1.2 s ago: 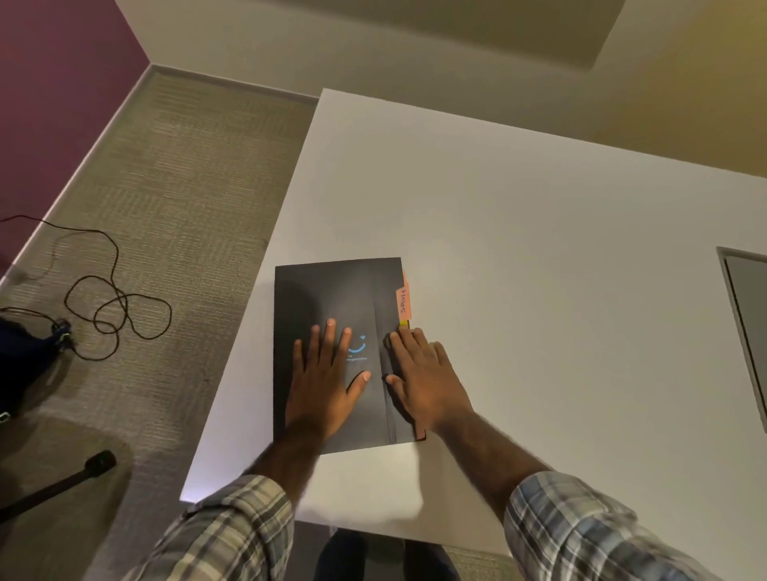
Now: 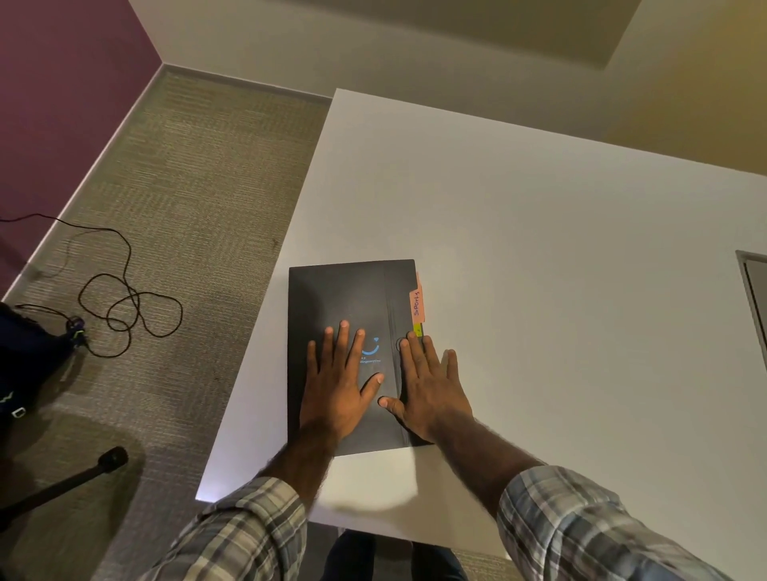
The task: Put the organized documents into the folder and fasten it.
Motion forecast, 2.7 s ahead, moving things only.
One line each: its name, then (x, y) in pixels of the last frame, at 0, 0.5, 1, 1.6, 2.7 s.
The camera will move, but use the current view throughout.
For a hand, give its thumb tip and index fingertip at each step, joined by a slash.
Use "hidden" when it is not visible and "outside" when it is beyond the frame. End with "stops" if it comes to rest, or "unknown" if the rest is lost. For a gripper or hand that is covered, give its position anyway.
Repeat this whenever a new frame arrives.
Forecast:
black document folder with blue smiley: (358, 355) (362, 358) (457, 345) (591, 318) (605, 317)
left hand: (381, 376)/(358, 333) (325, 364)/(292, 339) (396, 322)/(394, 322) (560, 293)/(539, 293) (565, 319)/(546, 276)
right hand: (379, 395)/(404, 341) (414, 354)/(413, 356) (527, 359)/(531, 351) (653, 335)/(658, 333) (621, 342)/(627, 318)

